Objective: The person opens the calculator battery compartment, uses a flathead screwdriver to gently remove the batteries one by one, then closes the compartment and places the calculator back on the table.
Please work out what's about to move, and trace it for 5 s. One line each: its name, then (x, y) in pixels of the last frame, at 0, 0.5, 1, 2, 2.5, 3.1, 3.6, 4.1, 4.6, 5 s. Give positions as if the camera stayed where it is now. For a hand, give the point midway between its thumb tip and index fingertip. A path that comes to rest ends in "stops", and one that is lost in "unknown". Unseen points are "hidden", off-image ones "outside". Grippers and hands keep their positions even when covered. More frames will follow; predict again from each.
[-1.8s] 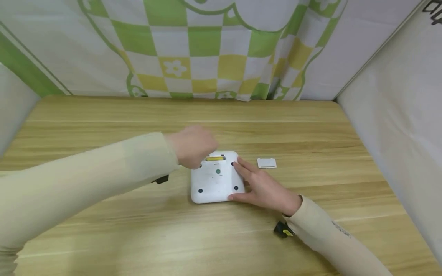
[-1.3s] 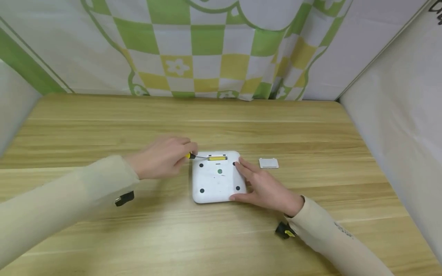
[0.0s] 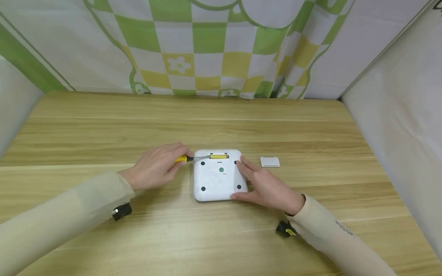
yellow-handled screwdriver: (184, 159) (184, 158) (183, 158) (186, 154) (188, 162) (200, 161) (202, 161) (199, 161) (197, 161) (188, 160)
yellow battery: (218, 156) (218, 156) (218, 156) (218, 156) (218, 156) (218, 156) (218, 155) (218, 154) (219, 144) (220, 97)
left hand: (183, 159) (184, 160) (183, 158) (185, 156) (184, 162) (193, 162) (199, 161) (197, 162) (195, 162) (188, 157)

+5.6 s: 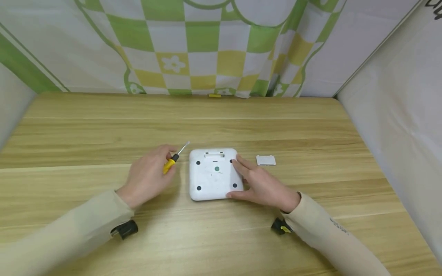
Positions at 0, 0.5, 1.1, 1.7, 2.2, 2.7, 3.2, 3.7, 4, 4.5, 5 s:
yellow-handled screwdriver: (171, 163) (159, 164) (149, 175) stops
left hand: (171, 157) (160, 156) (149, 163) (146, 163) (145, 165) (147, 165) (147, 165) (153, 160) (170, 161) (190, 170) (198, 176)

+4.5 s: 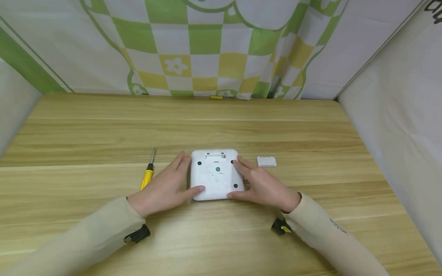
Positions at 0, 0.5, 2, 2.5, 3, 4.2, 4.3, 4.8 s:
white battery cover: (267, 161) (267, 161) (267, 161) (261, 161) (261, 160) (249, 155) (247, 154) (233, 156)
left hand: (191, 170) (200, 176) stops
right hand: (225, 177) (225, 177) (240, 170) (254, 165) (256, 162) (245, 156) (243, 156) (231, 158)

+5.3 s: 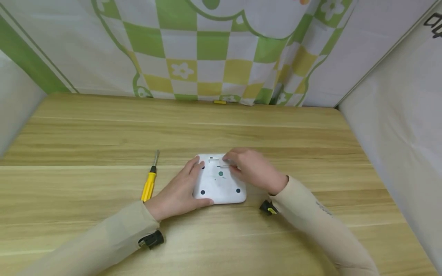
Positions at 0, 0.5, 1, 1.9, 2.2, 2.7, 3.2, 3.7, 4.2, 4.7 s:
right hand: (221, 164) (212, 164) (210, 164) (211, 163) (211, 163) (214, 165) (216, 167) (218, 168) (217, 169) (223, 170)

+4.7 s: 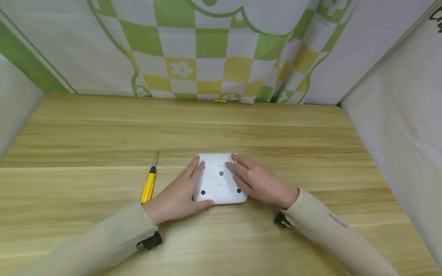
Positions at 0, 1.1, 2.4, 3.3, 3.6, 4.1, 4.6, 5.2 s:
left hand: (203, 181) (197, 176) (199, 173) (203, 171) (205, 169) (208, 167) (211, 166) (212, 162)
right hand: (224, 170) (233, 172) (231, 170) (231, 159) (236, 154) (235, 155) (229, 161) (225, 162)

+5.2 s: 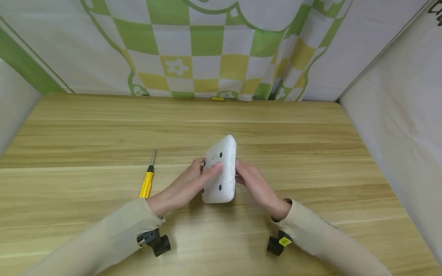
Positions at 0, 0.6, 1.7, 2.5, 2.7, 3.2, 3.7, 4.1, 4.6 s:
white calculator: (220, 169) (218, 168) (210, 168) (209, 167) (210, 167) (213, 167) (213, 167) (215, 169) (217, 171)
left hand: (209, 161) (212, 158) (199, 155) (189, 152) (188, 152) (190, 156) (185, 157) (185, 158) (187, 160)
right hand: (222, 160) (216, 162) (217, 169) (222, 163) (222, 163) (227, 160) (230, 160) (230, 161) (233, 163)

